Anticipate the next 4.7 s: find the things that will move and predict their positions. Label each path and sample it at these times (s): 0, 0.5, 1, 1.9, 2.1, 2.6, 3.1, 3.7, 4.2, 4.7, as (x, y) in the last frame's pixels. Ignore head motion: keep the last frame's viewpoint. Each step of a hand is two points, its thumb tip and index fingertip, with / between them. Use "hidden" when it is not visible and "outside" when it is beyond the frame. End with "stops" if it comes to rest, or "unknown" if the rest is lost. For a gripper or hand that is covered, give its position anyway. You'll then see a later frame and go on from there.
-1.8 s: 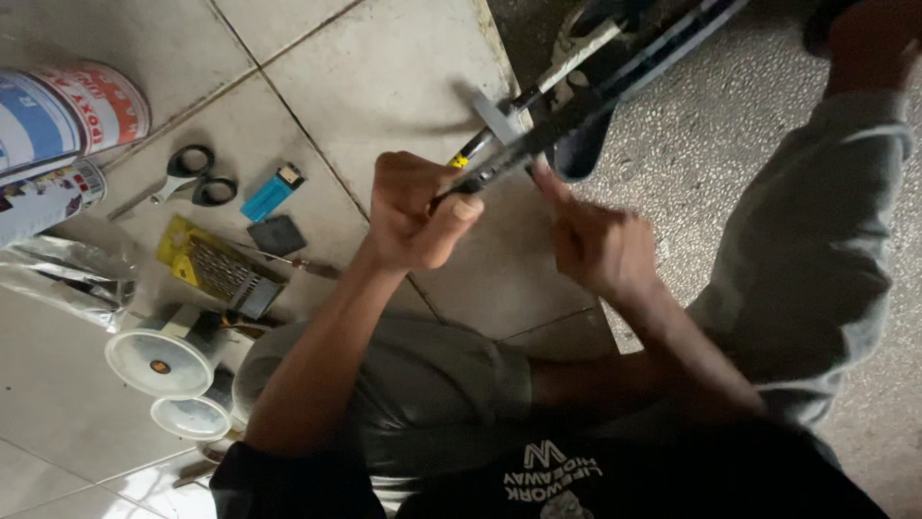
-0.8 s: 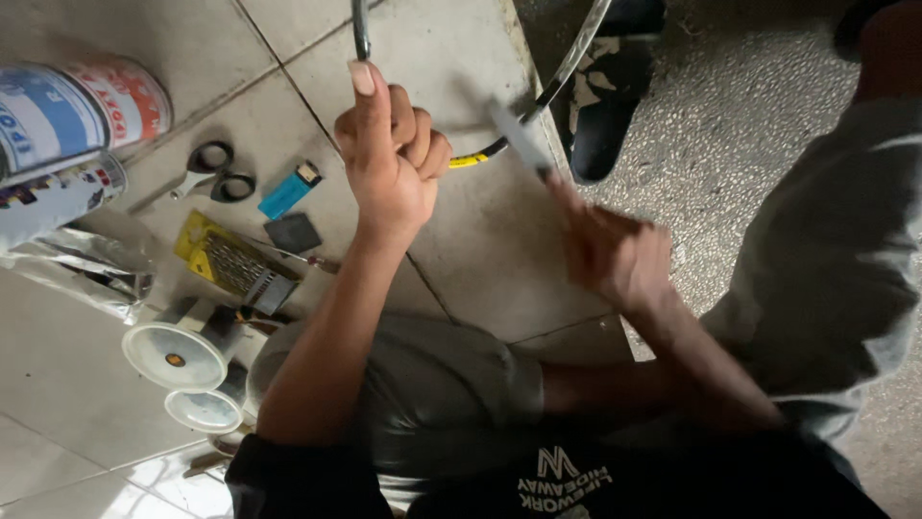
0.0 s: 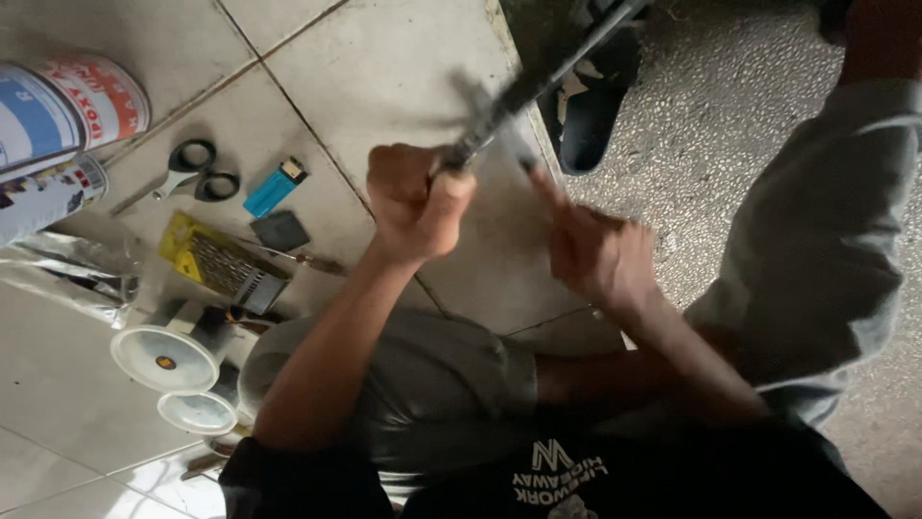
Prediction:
black and yellow unstrung badminton racket: (555, 69) (684, 119) (664, 174) (638, 188) (637, 184) (649, 182) (666, 172) (519, 35) (469, 35) (480, 46)
flat metal file: (507, 133) (504, 115) (515, 146) (519, 119) (516, 107) (524, 151) (516, 104) (518, 145) (505, 96) (520, 147)
left hand: (469, 163)/(437, 222) (550, 266)/(484, 270) (569, 307)/(521, 282) (566, 309)/(526, 280) (560, 308)/(529, 283) (557, 308)/(526, 281) (579, 306)/(524, 289) (386, 121)/(391, 184) (345, 95)/(372, 155) (349, 95)/(377, 153)
right hand: (562, 224)/(533, 173) (560, 210)/(529, 171) (569, 235)/(542, 192) (565, 212)/(539, 168) (572, 203)/(537, 169) (568, 232)/(545, 185) (572, 218)/(550, 174) (582, 220)/(552, 177) (564, 178)/(550, 144) (579, 213)/(553, 175)

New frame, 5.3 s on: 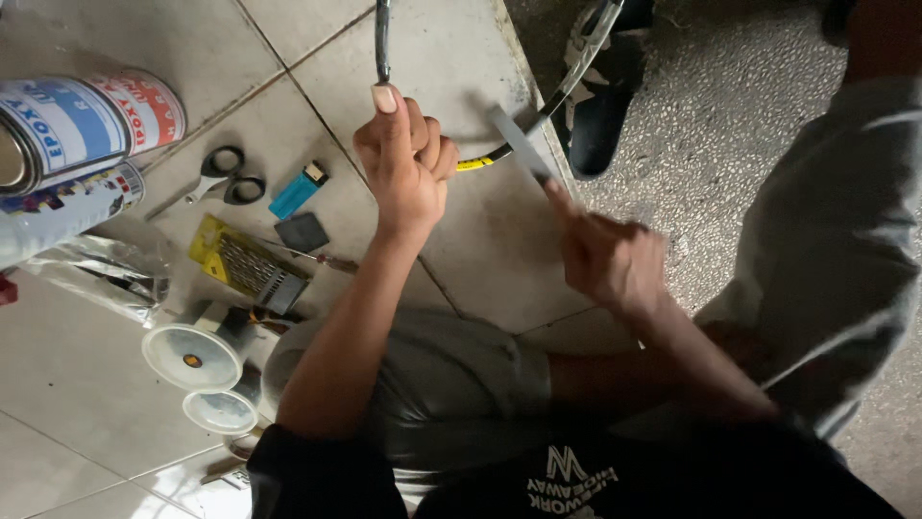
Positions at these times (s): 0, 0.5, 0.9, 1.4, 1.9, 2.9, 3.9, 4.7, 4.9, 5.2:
black and yellow unstrung badminton racket: (497, 58) (538, 65) (605, 91) (681, 152) (669, 185) (650, 172) (674, 159) outside (860, 511) outside
flat metal file: (526, 150) (522, 122) (526, 133) (531, 141) (536, 155) (526, 147) hidden hidden hidden hidden
left hand: (392, 111)/(403, 162) (426, 137)/(433, 197) (496, 196)/(463, 230) (570, 288)/(512, 271) (583, 308)/(527, 283) (568, 289)/(531, 274) (608, 299)/(550, 272) unknown
right hand: (584, 222)/(570, 231) (566, 225)/(543, 209) (577, 225)/(545, 181) (571, 235)/(545, 185) (582, 239)/(558, 212) (591, 231)/(565, 186) (816, 368)/outside outside outside outside

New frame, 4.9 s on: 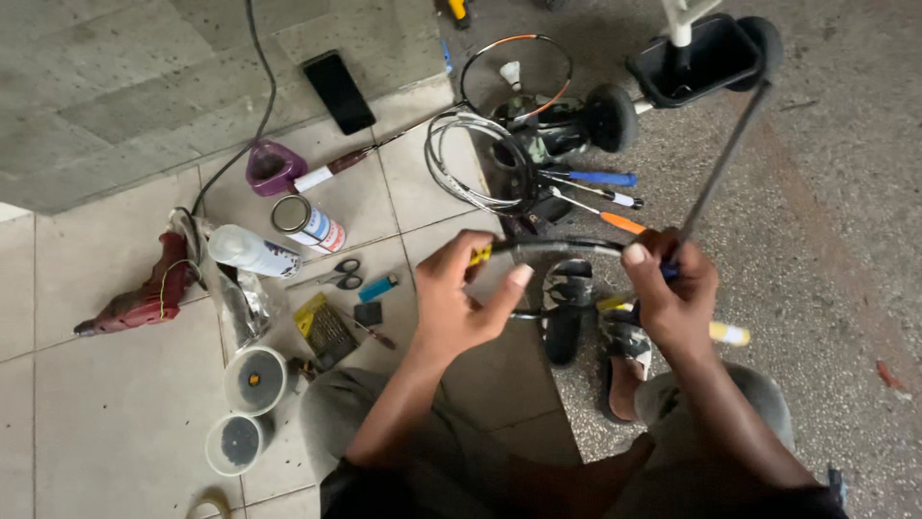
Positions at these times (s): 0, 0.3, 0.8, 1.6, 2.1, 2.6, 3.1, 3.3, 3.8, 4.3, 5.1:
black and yellow unstrung badminton racket: (562, 281) (528, 272) (519, 278) (563, 368) (565, 369) (565, 371) (576, 389) (564, 384) (551, 359) (545, 359) (539, 348)
flat metal file: (717, 173) (684, 192) (683, 202) (603, 371) (540, 330) (590, 412) (544, 324) (715, 314) (660, 232) (643, 243) (668, 264)
left hand: (522, 277)/(510, 255) (491, 286)/(449, 298) (483, 298)/(442, 311) (499, 333)/(519, 317) (495, 336)/(512, 323) (497, 357)/(513, 338) (511, 391)/(528, 373) (500, 386)/(520, 363) (503, 313)/(505, 295) (514, 306)/(504, 307) (500, 313)/(500, 312)
right hand: (635, 252)/(648, 279) (597, 265)/(616, 287) (589, 276)/(612, 298) (609, 439)/(599, 430) (544, 393)/(564, 401) (600, 499)/(601, 509) (564, 419)/(588, 432) (649, 406)/(653, 440) (606, 293)/(616, 309) (586, 293)/(613, 316) (591, 311)/(622, 339)

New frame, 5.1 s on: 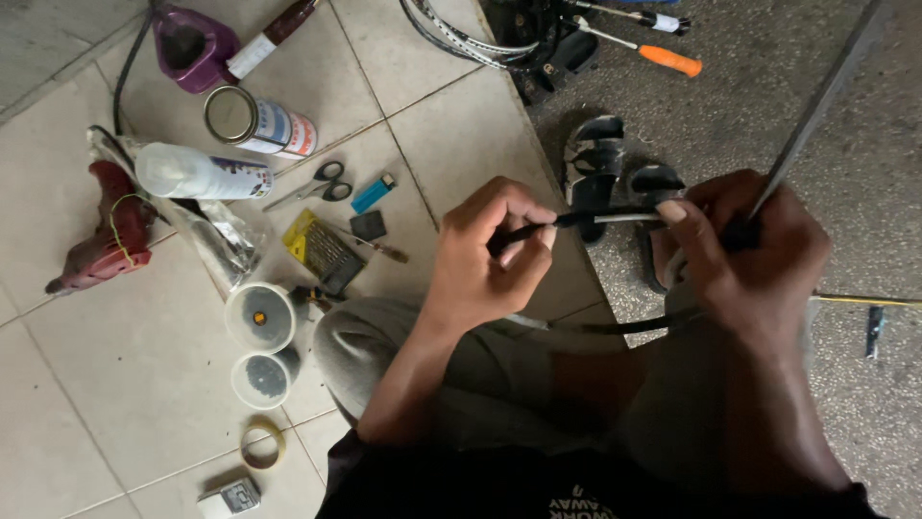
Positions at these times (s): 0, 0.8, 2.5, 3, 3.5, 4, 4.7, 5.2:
black and yellow unstrung badminton racket: (605, 271) (589, 307) (638, 409) (667, 375) (669, 368) (683, 377) (700, 388) (705, 374)
flat metal file: (810, 123) (836, 123) (808, 426) (640, 423) (738, 411) (640, 388) (700, 452) (690, 363)
left hand: (548, 233)/(550, 233) (495, 382)/(516, 360) (625, 503)/(538, 497) (650, 480)/(565, 481) (667, 484)/(586, 479) (695, 491)/(604, 483) (706, 493)/(618, 489) (712, 481)/(644, 487)
right hand: (671, 207)/(720, 243) (661, 251)/(698, 259) (778, 459)/(778, 496) (690, 495)/(710, 496) (757, 504)/outside (693, 475)/(706, 475) outside (733, 480)/(729, 461)

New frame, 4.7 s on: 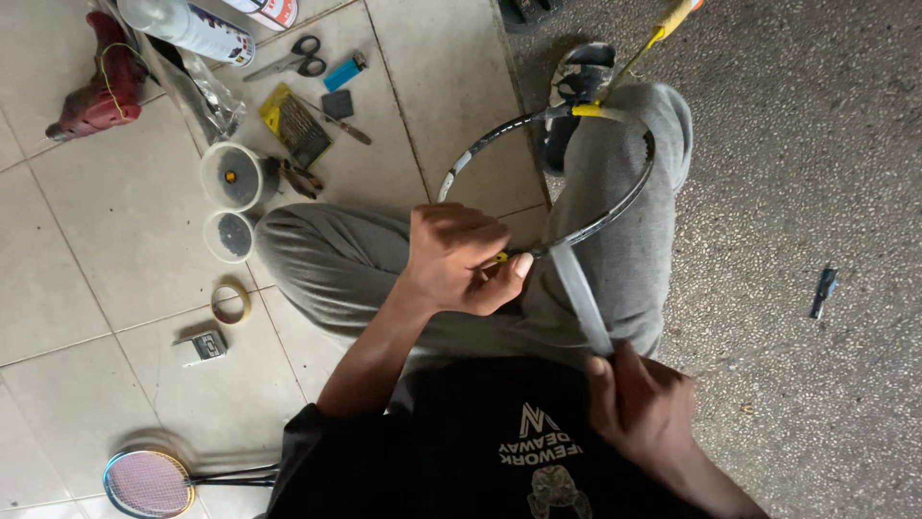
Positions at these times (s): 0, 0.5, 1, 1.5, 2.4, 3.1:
flat metal file: (582, 303) (568, 201) (553, 244) (567, 302) (540, 249) (536, 254)
left hand: (528, 263)/(474, 276) (548, 273)/(500, 283) (542, 274)/(499, 287) (516, 265)/(460, 279) (523, 284)/(487, 282) (523, 288)/(478, 293)
right hand: (601, 369)/(610, 378) (581, 295)/(591, 294) (566, 321)/(585, 327) (592, 369)/(593, 346) (560, 326)/(576, 328) (557, 324)/(580, 348)

